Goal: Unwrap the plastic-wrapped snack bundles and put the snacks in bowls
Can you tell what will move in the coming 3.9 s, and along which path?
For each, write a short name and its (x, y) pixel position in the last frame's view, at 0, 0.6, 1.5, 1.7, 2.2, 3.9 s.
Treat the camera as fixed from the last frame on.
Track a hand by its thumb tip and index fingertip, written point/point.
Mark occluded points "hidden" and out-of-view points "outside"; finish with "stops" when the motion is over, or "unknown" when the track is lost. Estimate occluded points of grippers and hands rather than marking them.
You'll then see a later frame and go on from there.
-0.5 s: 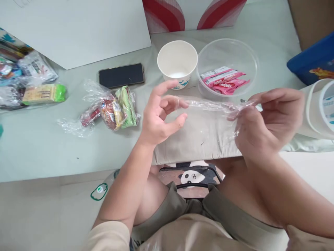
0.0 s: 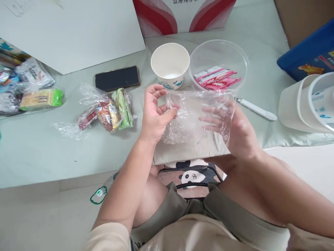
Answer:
clear plastic wrap sheet: (198, 119) (194, 118) (184, 124) (186, 129) (195, 118) (166, 80)
left hand: (181, 109)/(163, 86) (184, 110)/(179, 100) (178, 115)/(176, 107) (183, 127)/(184, 111) (195, 127)/(190, 123) (167, 113)/(168, 116)
right hand: (226, 118)/(211, 100) (200, 120)/(207, 122) (206, 135)/(196, 136) (202, 126)/(200, 116) (189, 124)/(194, 127) (144, 69)/(150, 69)

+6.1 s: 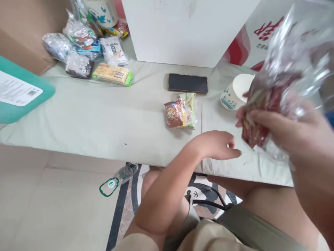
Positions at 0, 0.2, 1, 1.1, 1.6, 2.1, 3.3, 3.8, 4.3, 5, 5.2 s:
bunch of red and brown snack sticks: (266, 108) (247, 143) (243, 140) (243, 144) (238, 149) (232, 146) (242, 146) (245, 145) (243, 143) (242, 143) (244, 143)
clear plastic wrap sheet: (279, 87) (250, 147) (245, 146) (244, 149) (241, 158) (235, 154) (245, 146) (249, 144) (247, 143) stops
white utility knife: (300, 146) (300, 146) (300, 146) (300, 146) (300, 146) (300, 146) (300, 146) (290, 144) (303, 156) (277, 144) (296, 150)
left hand: (241, 154)/(231, 152) (258, 146)/(248, 141) (251, 139)/(243, 134) (248, 141)/(243, 129) (235, 141)/(246, 136) (224, 133)/(234, 131) (237, 142)/(241, 138) (239, 138)/(242, 137) (243, 148)/(243, 137) (246, 147)/(245, 137) (246, 146)/(246, 137)
right hand: (240, 109)/(245, 109) (255, 134)/(241, 140) (254, 136)/(247, 131) (253, 135)/(248, 125) (247, 143)/(239, 138) (235, 171)/(235, 156) (292, 143)/(289, 137) (286, 145)/(281, 142) (291, 150)/(298, 148) (276, 139)/(267, 130) (287, 141)/(269, 126)

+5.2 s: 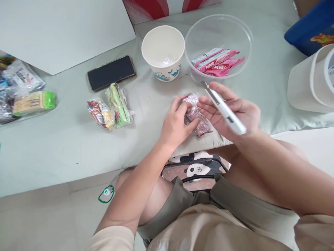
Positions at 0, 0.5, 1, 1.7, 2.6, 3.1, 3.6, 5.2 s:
bunch of red and brown snack sticks: (197, 116) (198, 117) (196, 116) (197, 116) (197, 120) (192, 113) (198, 117) (194, 124)
clear plastic wrap sheet: (196, 114) (198, 114) (195, 113) (198, 115) (196, 118) (193, 114) (213, 111) (190, 109)
white utility knife: (225, 109) (240, 114) (213, 123) (243, 167) (256, 92) stops
left hand: (197, 119)/(193, 109) (195, 117)/(194, 113) (196, 117)/(193, 114) (193, 117)/(192, 115) (174, 106)/(173, 108) (150, 107)/(151, 102) (184, 137)/(189, 118) (173, 103)/(167, 90)
right hand: (220, 101)/(204, 89) (220, 100)/(206, 105) (198, 117)/(197, 111) (223, 154)/(217, 153) (215, 131)/(206, 114) (237, 115)/(229, 118) (241, 98)/(236, 106) (209, 138)/(201, 138)

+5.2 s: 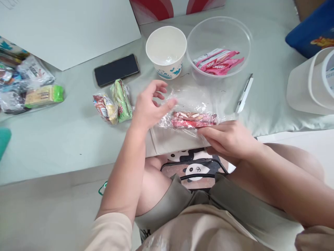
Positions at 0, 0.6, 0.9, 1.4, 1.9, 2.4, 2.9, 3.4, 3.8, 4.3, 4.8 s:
bunch of red and brown snack sticks: (193, 121) (195, 125) (202, 124) outside (212, 51) stops
clear plastic wrap sheet: (189, 106) (193, 104) (192, 104) (197, 116) (192, 118) (186, 119) (182, 119) (174, 127) (192, 116) (197, 114) (197, 108)
left hand: (173, 100)/(168, 88) (163, 97)/(165, 91) (155, 94)/(158, 89) (153, 98)/(160, 92) (157, 98)/(162, 93) (147, 83)/(158, 90) (128, 71)/(139, 80) (111, 73)/(132, 95) (140, 73)/(138, 80) (169, 95)/(168, 93) (163, 97)/(157, 100)
right hand: (206, 135)/(199, 134) (202, 127)/(202, 123) (207, 127)/(205, 123) (326, 76)/(303, 55) (233, 55)/(226, 30) (210, 105)/(222, 79) (216, 101)/(217, 87) (193, 112)/(195, 108) (221, 109)/(227, 103) (234, 104)/(231, 100) (243, 94)/(245, 98)

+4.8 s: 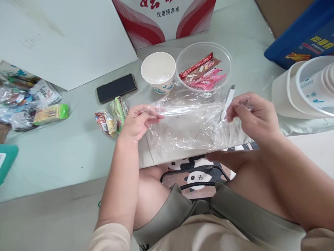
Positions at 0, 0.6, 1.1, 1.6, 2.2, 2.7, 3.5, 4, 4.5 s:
clear plastic wrap sheet: (189, 120) (193, 124) (190, 117) (193, 113) (192, 111) (185, 130) (181, 134) (187, 133) (186, 133)
left hand: (158, 111)/(153, 114) (157, 124)/(156, 119) (161, 114)/(156, 107) (162, 110)/(159, 109) (159, 117)/(156, 112) (157, 125)/(156, 118) (176, 125)/(180, 122) (191, 124)/(192, 119) (189, 112)/(179, 120)
right hand: (228, 106)/(230, 110) (238, 108)/(232, 115) (218, 115)/(225, 98) (225, 104)/(232, 94) (224, 111)/(226, 105) (218, 129)/(218, 135) (180, 152)/(182, 156) (190, 140)/(179, 135) (183, 137)/(183, 132)

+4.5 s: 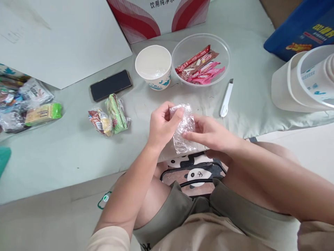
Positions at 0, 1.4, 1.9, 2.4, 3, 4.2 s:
clear plastic wrap sheet: (184, 130) (166, 58) hidden hidden hidden hidden
white utility knife: (226, 98) (226, 98) (226, 98) (226, 98) (226, 98) (192, 116)
wrapped brown and yellow snack bundle: (100, 122) (100, 122) (100, 122) (135, 121) (184, 119) (176, 110)
left hand: (185, 108)/(176, 117) (168, 111)/(167, 111) (165, 115)/(166, 119) (169, 123)/(173, 120) (187, 123)/(181, 112) (180, 119)/(172, 104)
right hand: (180, 134)/(181, 129) (171, 72)/(164, 67) unknown

